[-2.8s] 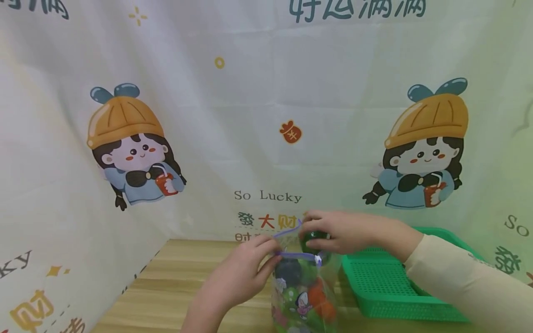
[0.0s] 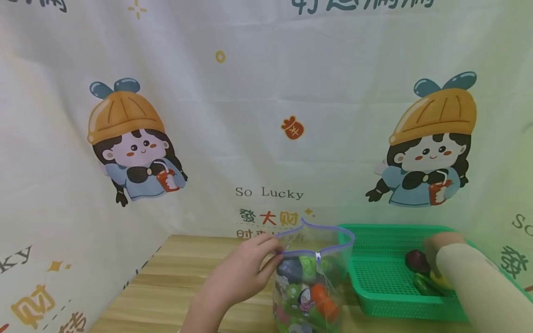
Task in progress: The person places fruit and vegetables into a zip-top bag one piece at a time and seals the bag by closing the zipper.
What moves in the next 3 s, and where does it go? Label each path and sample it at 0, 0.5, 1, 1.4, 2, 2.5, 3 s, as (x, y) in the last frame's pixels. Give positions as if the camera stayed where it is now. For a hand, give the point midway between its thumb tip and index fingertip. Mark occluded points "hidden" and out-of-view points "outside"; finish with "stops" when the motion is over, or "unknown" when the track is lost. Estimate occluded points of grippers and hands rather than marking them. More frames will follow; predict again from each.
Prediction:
yellow peach: hidden (435, 280) (433, 261) (396, 204) (315, 227) (305, 258) (309, 279)

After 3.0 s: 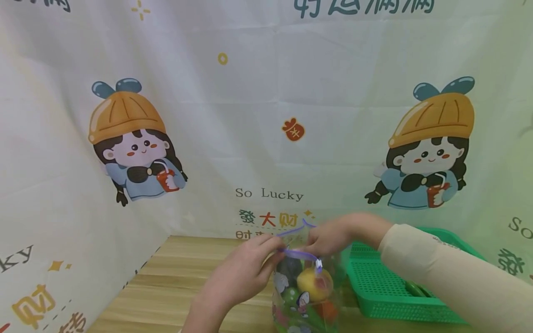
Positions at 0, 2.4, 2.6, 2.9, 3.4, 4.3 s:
purple onion: hidden (424, 275) (423, 276) (424, 278) (393, 256) (323, 208)
right hand: (300, 252) (403, 263) (403, 269) (404, 269) unknown

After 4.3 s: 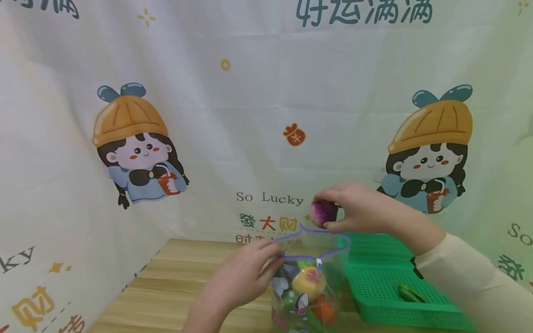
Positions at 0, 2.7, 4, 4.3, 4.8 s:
purple onion: (324, 213) (305, 253) stops
small green cucumber: (411, 295) (405, 292) (333, 273) hidden hidden
right hand: (310, 212) (377, 268) (299, 248) (304, 249) (308, 253)

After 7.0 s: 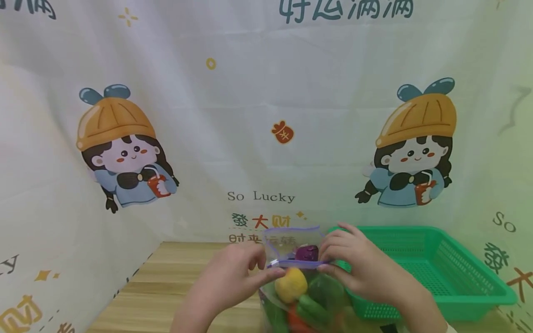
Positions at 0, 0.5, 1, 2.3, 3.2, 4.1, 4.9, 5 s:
clear zip-top bag with purple zipper: (304, 285) (302, 286) (300, 286) (295, 278) (294, 284) (300, 284) (296, 289) (296, 289)
round dark green fruit: (326, 292) (317, 303) (311, 302) (303, 281) (305, 294) hidden (303, 292) (303, 289)
yellow peach: (291, 284) (289, 282) (289, 278) (275, 269) (281, 274) hidden (280, 276) (280, 276)
purple onion: (307, 256) (317, 267) (320, 267) (318, 255) (312, 261) (325, 269) hidden hidden
left hand: (266, 262) (253, 257) (254, 249) (236, 238) (241, 245) (249, 248) (238, 244) (237, 244)
right hand: (310, 264) (315, 270) (329, 257) (331, 236) (295, 254) (250, 244) (285, 247) (289, 247)

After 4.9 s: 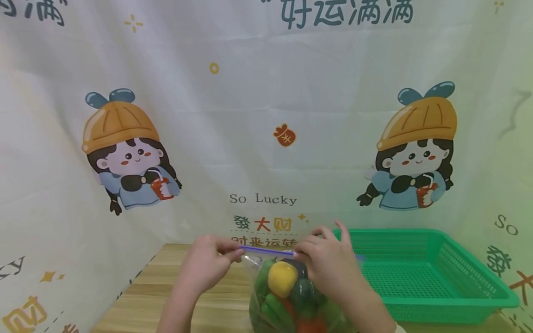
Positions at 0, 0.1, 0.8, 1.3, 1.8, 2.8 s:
clear zip-top bag with purple zipper: (298, 291) (298, 292) (290, 289) (286, 289) (290, 293) hidden
round dark green fruit: (305, 294) (305, 292) (299, 287) (295, 287) (300, 295) hidden
yellow peach: (282, 278) (283, 278) (274, 274) (270, 274) (273, 282) hidden
left hand: (240, 246) (239, 246) (229, 245) (224, 245) (226, 252) unknown
right hand: (287, 249) (291, 249) (321, 245) (330, 244) (337, 247) unknown

